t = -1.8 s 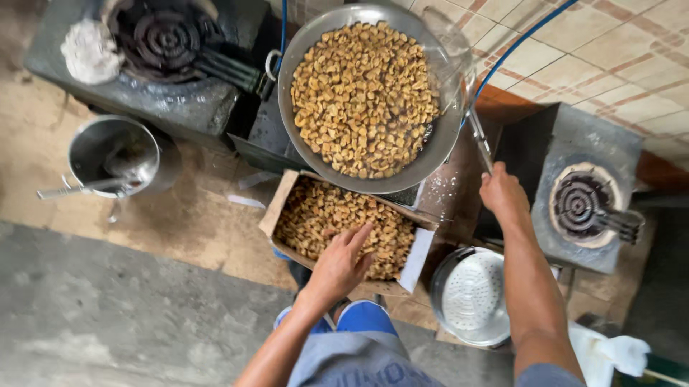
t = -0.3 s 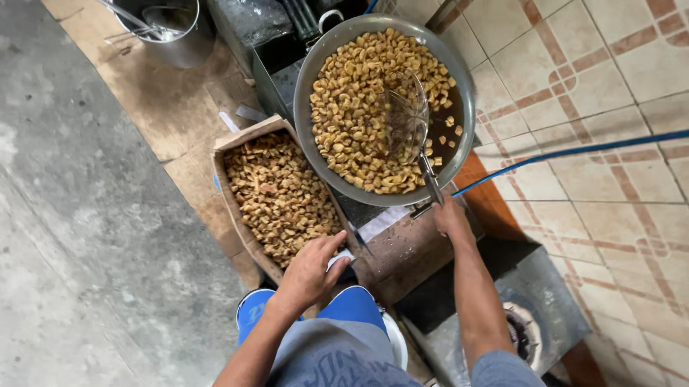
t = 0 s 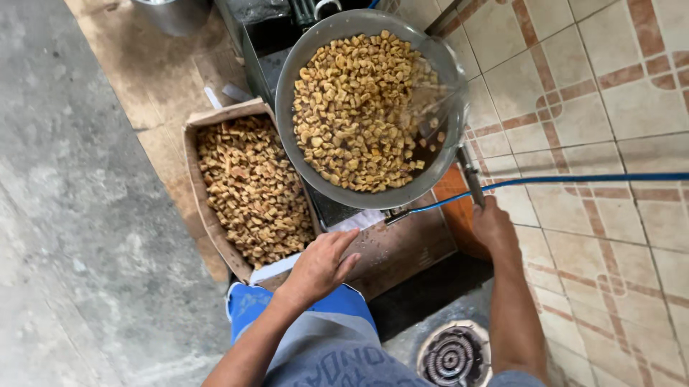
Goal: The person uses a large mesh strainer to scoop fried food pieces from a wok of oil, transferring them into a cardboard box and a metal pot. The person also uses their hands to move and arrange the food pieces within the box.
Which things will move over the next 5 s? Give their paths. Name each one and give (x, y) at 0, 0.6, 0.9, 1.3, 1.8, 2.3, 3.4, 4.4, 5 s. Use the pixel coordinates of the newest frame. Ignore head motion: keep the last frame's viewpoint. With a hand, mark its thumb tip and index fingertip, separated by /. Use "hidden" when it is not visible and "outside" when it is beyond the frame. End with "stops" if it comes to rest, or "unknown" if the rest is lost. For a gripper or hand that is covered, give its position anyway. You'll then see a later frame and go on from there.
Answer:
long-handled wire mesh strainer: (446, 113) (430, 142) (415, 160) (403, 148) (438, 89) (408, 132) (455, 132) (391, 84) (414, 114)
batch of golden fried food pieces: (361, 110) (363, 144) (356, 163) (355, 151) (354, 158) (354, 160) (360, 105) (367, 46) (384, 56)
left hand: (356, 260)/(355, 231) (371, 287)/(365, 259) (378, 281)/(372, 254) (379, 284)/(375, 257) (380, 290)/(376, 263) (376, 288)/(371, 260) (386, 292)/(384, 256) (304, 247)/(305, 207) (319, 240)/(319, 205)
right hand: (474, 206)/(486, 202) (460, 212)/(464, 209) (467, 252)/(471, 253) (444, 216)/(450, 212) (499, 141)/(503, 135) (492, 200)/(500, 195) (420, 235)/(434, 225) (327, 183)/(341, 178) (341, 190)/(348, 188)

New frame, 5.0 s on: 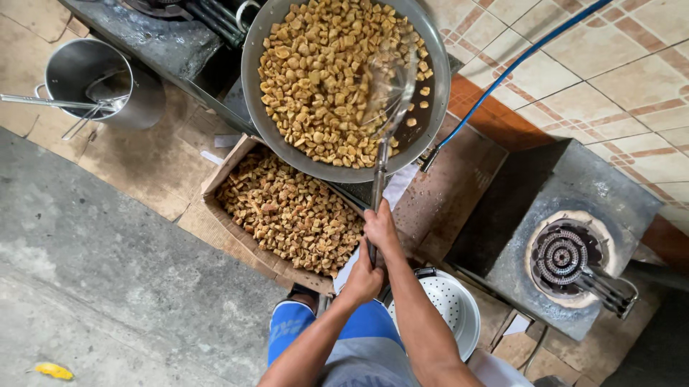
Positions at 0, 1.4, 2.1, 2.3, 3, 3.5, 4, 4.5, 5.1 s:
long-handled wire mesh strainer: (390, 113) (354, 76) (403, 114) (417, 136) (354, 90) (344, 77) (368, 127) (340, 153) (321, 41)
batch of golden fried food pieces: (334, 81) (352, 36) (363, 51) (362, 52) (364, 37) (365, 41) (367, 54) (370, 64) (348, 17)
left hand: (379, 261)/(360, 233) (262, 218)/(261, 183) (288, 243)/(297, 219) (282, 239)/(294, 228) (180, 131)/(207, 116) (190, 144)/(211, 125) (193, 156)/(221, 143) (182, 110)/(210, 108) (129, 54)/(166, 53)
right hand: (369, 209)/(374, 203) (284, 165)/(291, 166) (311, 195)/(338, 189) (314, 201)/(339, 201) (240, 117)/(263, 124) (235, 113)/(253, 119) (251, 142)/(275, 151) (239, 124)/(248, 136) (199, 48)/(227, 57)

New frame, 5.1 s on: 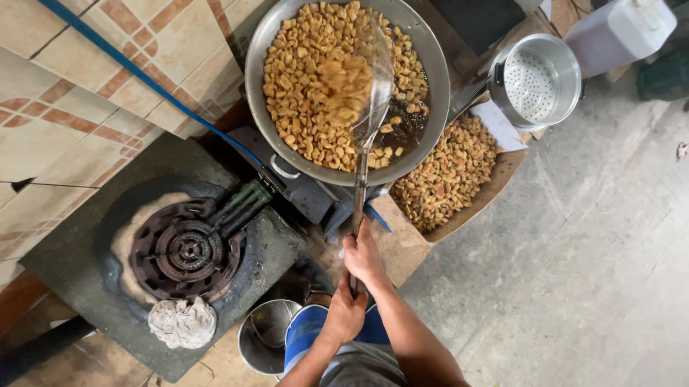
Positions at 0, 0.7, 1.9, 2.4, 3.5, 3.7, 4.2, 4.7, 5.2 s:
long-handled wire mesh strainer: (370, 113) (402, 104) (414, 58) (398, 80) (377, 42) (391, 51) (377, 67) (421, 16) (417, 49)
batch of golden fried food pieces: (332, 84) (356, 70) (350, 83) (352, 89) (357, 102) (369, 105) (355, 94) (371, 93) (360, 80)
left hand: (360, 289)/(347, 262) (445, 257)/(421, 239) (450, 174)/(436, 162) (454, 168)/(438, 158) (452, 167)/(434, 158) (450, 172)/(433, 164) (456, 168)/(438, 160) (455, 173)/(437, 164) (459, 170)/(443, 158)
right hand: (350, 231)/(362, 207) (420, 213)/(422, 198) (482, 113)/(480, 107) (503, 123)/(496, 117) (462, 32)/(458, 24) (520, 38)/(505, 24) (478, 80)/(467, 73) (516, 76)/(513, 56) (468, 106)/(464, 98)

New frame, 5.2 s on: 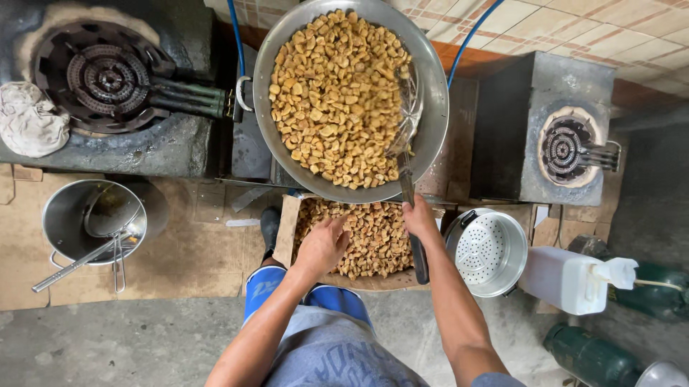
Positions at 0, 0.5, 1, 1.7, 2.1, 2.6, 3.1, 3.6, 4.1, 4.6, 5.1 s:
long-handled wire mesh strainer: (406, 129) (378, 129) (387, 119) (396, 90) (414, 102) (415, 148) (361, 152) (347, 142) (354, 143) (349, 153) (346, 153)
batch of golden fried food pieces: (338, 99) (336, 101) (339, 102) (337, 104) (338, 110) (335, 118) (337, 109) (341, 106) (352, 119) (350, 126) (349, 133)
left hand: (347, 234)/(345, 215) (347, 227)/(345, 213) (355, 221)/(353, 206) (351, 233)/(349, 218) (377, 244)/(377, 227) (394, 269)/(391, 252) (381, 267)/(364, 264) (350, 272)/(334, 271) (331, 293)/(315, 288) (326, 299)/(310, 290) (336, 294)/(320, 292)
right hand: (405, 202)/(409, 196) (402, 234)/(403, 222) (424, 209)/(429, 195) (435, 163)/(438, 160) (471, 209)/(477, 191) (425, 231)/(423, 226) (360, 224)/(359, 228) (329, 231)/(330, 236) (321, 250)/(319, 256) stops

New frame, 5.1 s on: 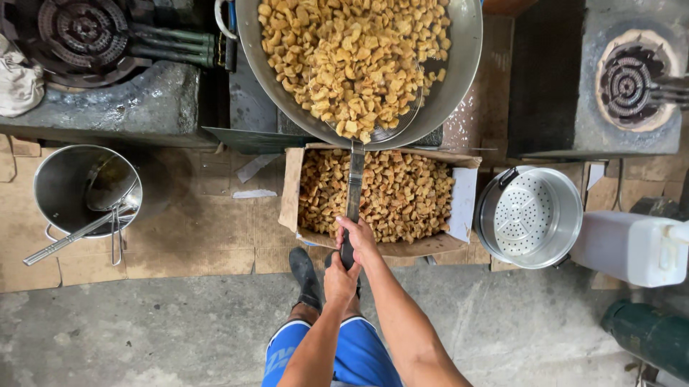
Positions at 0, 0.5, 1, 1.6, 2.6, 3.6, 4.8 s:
long-handled wire mesh strainer: (362, 102) (367, 103) (365, 104) (367, 105) (366, 103) (352, 109) (354, 118)
batch of golden fried food pieces: (361, 67) (368, 70) (365, 72) (366, 74) (365, 73) (341, 78) (352, 87)
left hand: (359, 261)/(342, 260) (359, 267)/(343, 263) (357, 267)/(343, 264) (358, 267)/(343, 264) (357, 269)/(344, 265) (354, 273)/(339, 271) (351, 289)/(336, 289)
right hand: (338, 219)/(339, 222) (339, 222)/(341, 225) (339, 222)/(341, 225) (339, 222)/(341, 225) (339, 224)/(342, 227) (333, 227)/(335, 233) (330, 241)/(334, 246)

